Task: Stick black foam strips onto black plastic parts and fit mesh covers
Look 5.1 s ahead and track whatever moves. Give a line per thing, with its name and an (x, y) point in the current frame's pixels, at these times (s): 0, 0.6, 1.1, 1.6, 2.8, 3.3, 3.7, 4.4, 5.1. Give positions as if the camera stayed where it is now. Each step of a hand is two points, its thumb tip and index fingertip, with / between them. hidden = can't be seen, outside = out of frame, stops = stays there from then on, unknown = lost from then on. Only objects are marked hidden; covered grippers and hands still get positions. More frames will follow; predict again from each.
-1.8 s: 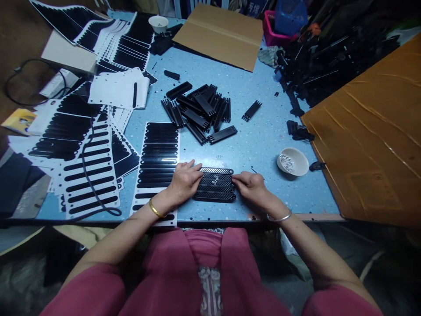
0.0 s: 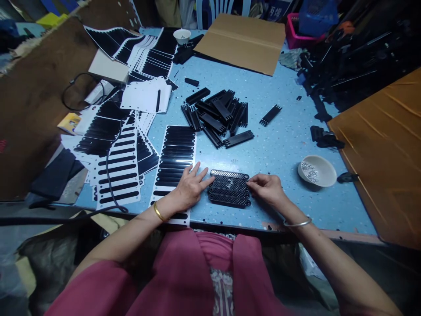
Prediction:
left hand: (199, 186)/(215, 178) (214, 182)/(221, 179) (226, 182)/(227, 185) (223, 184)/(229, 183) (211, 192)/(226, 186) (198, 193)/(214, 185) (195, 194)/(212, 185) (226, 188)/(228, 189) (214, 197)/(222, 192)
right hand: (245, 183)/(248, 185) (247, 181)/(241, 179) (234, 184)/(231, 188) (239, 188)/(235, 185) (263, 205)/(247, 190) (263, 205)/(246, 191) (262, 206)/(245, 191) (235, 187)/(229, 186) (245, 197)/(237, 190)

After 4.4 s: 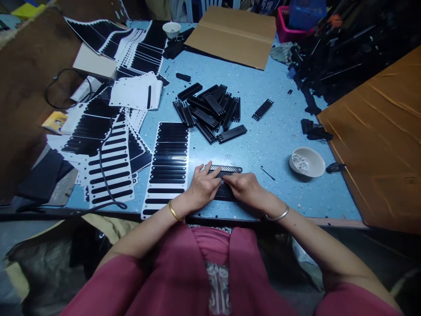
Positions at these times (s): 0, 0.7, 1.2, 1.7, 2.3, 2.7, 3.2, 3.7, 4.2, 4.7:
left hand: (219, 183)/(222, 183) (208, 192)/(216, 187) (210, 198)/(214, 188) (207, 196)/(212, 188) (206, 197)/(211, 188) (203, 197)/(207, 187) (201, 196)/(207, 186) (200, 197)/(207, 190) (224, 184)/(219, 186) (219, 195)/(213, 199)
right hand: (229, 180)/(223, 181) (238, 190)/(231, 184) (245, 204)/(232, 190) (255, 203)/(240, 190) (253, 203)/(239, 189) (253, 203)/(240, 190) (250, 203)/(239, 190) (245, 197)/(237, 189) (227, 182)/(223, 181) (232, 194)/(230, 196)

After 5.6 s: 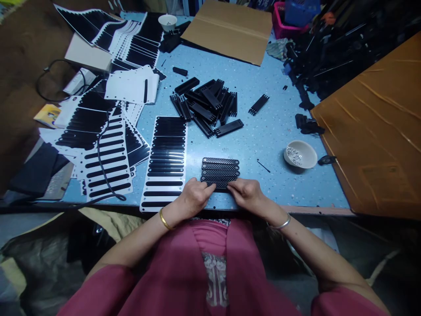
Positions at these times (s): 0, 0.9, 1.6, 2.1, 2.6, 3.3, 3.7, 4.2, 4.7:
left hand: (209, 190)/(215, 185) (210, 189)/(215, 185) (207, 190)/(213, 186) (201, 191)/(206, 187) (195, 193)/(204, 186) (138, 211)/(137, 215) (145, 221)/(149, 219) (151, 219)/(152, 220) (151, 212)/(152, 214)
right hand: (229, 186)/(228, 190) (244, 201)/(231, 188) (245, 202)/(235, 189) (240, 201)/(235, 188) (240, 200)/(236, 188) (209, 218)/(204, 218) (171, 213)/(166, 207) (161, 217)/(159, 211) (162, 217)/(157, 208)

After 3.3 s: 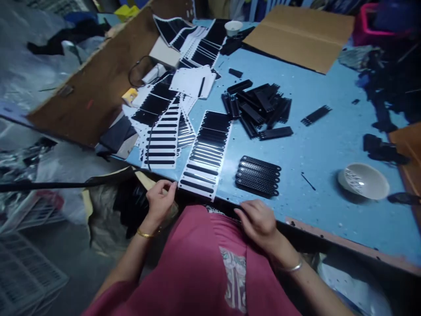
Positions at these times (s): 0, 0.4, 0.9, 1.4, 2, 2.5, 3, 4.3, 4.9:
white backing sheet of black foam strips: (209, 151) (207, 152) (210, 151) (209, 149) (207, 149) (205, 148) (203, 152) (199, 151) (199, 148)
left hand: (178, 184)/(176, 187) (183, 193)/(184, 194) (188, 193)/(187, 195) (191, 187)/(190, 190) (206, 185)/(203, 193) (204, 188)/(203, 195) (180, 187)/(186, 195) (194, 201)/(193, 214) (196, 193)/(201, 188)
right hand: (240, 209)/(237, 208) (203, 195)/(200, 189) (196, 195)/(194, 190) (197, 194)/(193, 187) (204, 190)/(201, 199) (205, 187)/(199, 193) (226, 204)/(222, 206) (202, 190)/(204, 196) (198, 185)/(198, 190)

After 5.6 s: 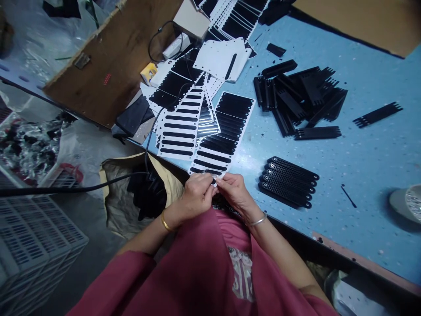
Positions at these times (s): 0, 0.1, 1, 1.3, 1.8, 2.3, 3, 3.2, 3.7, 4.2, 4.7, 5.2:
white backing sheet of black foam strips: (224, 138) (223, 138) (224, 138) (224, 138) (224, 138) (227, 146) stops
black foam strip: (212, 182) (212, 181) (211, 182) (209, 181) (204, 180) (154, 155) (278, 209) (286, 216) (288, 195) (279, 195) (276, 193) (275, 193)
long black plastic part with mesh cover: (282, 199) (282, 199) (282, 199) (282, 199) (282, 199) (282, 199) (282, 199) (282, 199) (284, 199) (277, 200) (274, 197) (273, 197)
left hand: (212, 185)/(219, 185) (211, 186)/(217, 186) (210, 186)/(214, 189) (209, 184)/(214, 189) (201, 178)/(206, 179) (146, 151)/(138, 158) (274, 199)/(278, 201) (270, 202)/(270, 193) (261, 187)/(265, 184) (263, 193)/(264, 186) stops
right hand: (214, 180)/(216, 186) (214, 180)/(215, 185) (211, 182)/(212, 185) (211, 181)/(211, 185) (212, 183)/(212, 187) (222, 196)/(222, 203) (287, 224)/(277, 224) (298, 228)/(292, 223) (316, 213)/(311, 208) (295, 208)/(291, 200) (290, 204)/(286, 198) (288, 205)/(284, 197)

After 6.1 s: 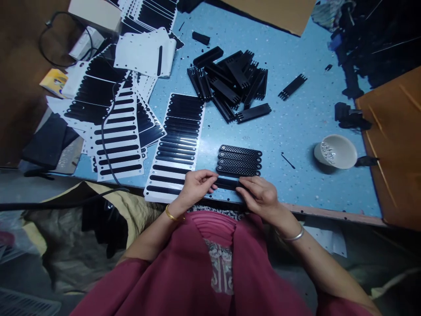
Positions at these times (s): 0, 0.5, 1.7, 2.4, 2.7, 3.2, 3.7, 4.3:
white backing sheet of black foam strips: (178, 145) (178, 145) (179, 149) (173, 151) (173, 155) (169, 148) stops
black foam strip: (165, 190) (165, 190) (165, 190) (167, 191) (177, 176) (235, 178) (243, 178) (241, 175)
left hand: (221, 178)/(219, 177) (220, 178)/(219, 177) (136, 197)/(139, 203) (160, 199)/(163, 198) (155, 198)/(156, 195) (178, 190)/(176, 180) (240, 178)/(236, 179) (232, 169)/(226, 175)
right hand: (240, 188)/(235, 183) (243, 186)/(237, 183) (171, 205)/(159, 200) (165, 196)/(162, 197) (171, 174)/(169, 176) (243, 182)/(242, 178) (248, 183)/(246, 176) (257, 183)/(253, 174)

